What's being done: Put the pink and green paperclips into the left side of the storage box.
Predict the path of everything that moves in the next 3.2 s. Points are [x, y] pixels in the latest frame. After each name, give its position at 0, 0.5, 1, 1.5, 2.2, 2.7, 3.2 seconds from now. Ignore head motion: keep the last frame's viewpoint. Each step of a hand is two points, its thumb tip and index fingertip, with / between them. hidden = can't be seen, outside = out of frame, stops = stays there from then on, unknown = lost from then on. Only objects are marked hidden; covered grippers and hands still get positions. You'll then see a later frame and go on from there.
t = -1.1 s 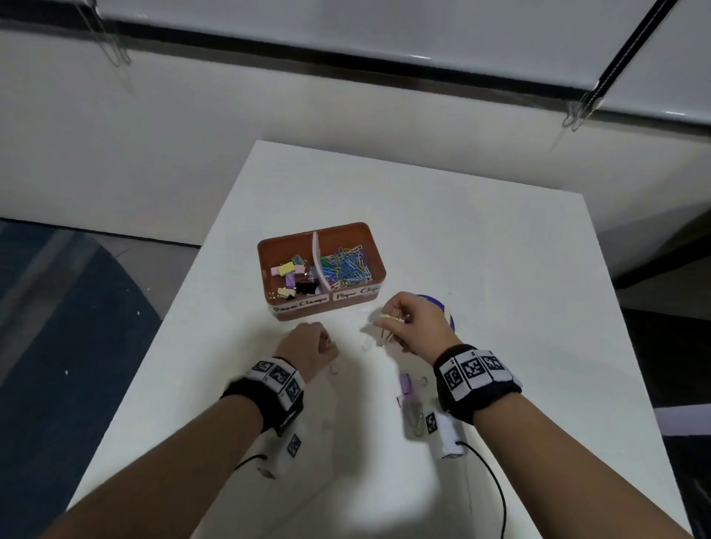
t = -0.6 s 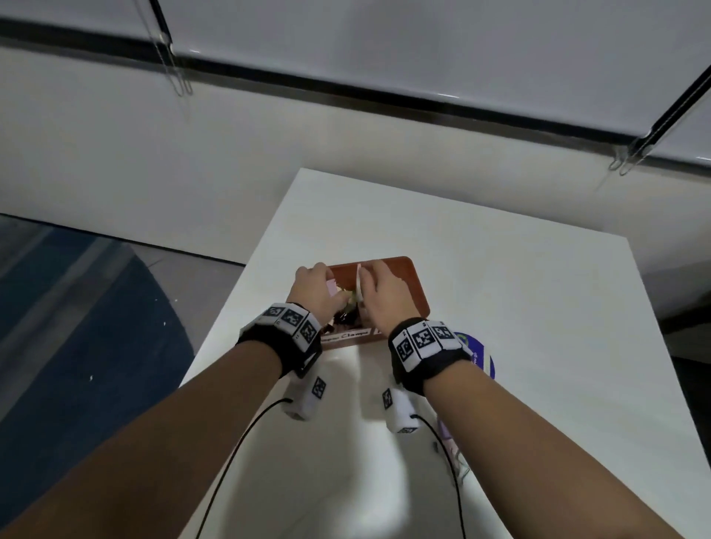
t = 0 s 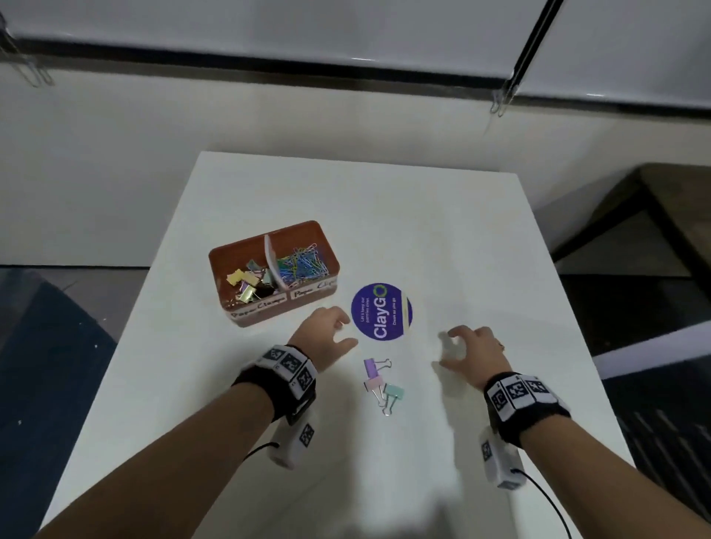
purple binder clip: [371, 367] [384, 364] [363, 360] hidden hidden hidden [252, 309]
pink binder clip: [374, 385] [374, 385] [374, 385] [377, 382] [366, 385] [332, 385] [246, 286]
mint green binder clip: [393, 392] [393, 392] [393, 392] [388, 390] [390, 391] [388, 389] [303, 292]
yellow binder clip: hidden [465, 375] [450, 369] [401, 384] hidden hidden [312, 290]
left hand: [355, 339]/[347, 322] [389, 366]/[380, 356] [372, 356]/[365, 346] [383, 382]/[378, 372] [367, 385]/[356, 385] [342, 382]/[333, 378] [259, 285]/[247, 288]
right hand: [437, 363]/[447, 337] [457, 387]/[461, 374] [431, 378]/[435, 368] [388, 404]/[391, 382] [388, 394]/[383, 385] [383, 399]/[387, 388] [294, 298]/[292, 288]

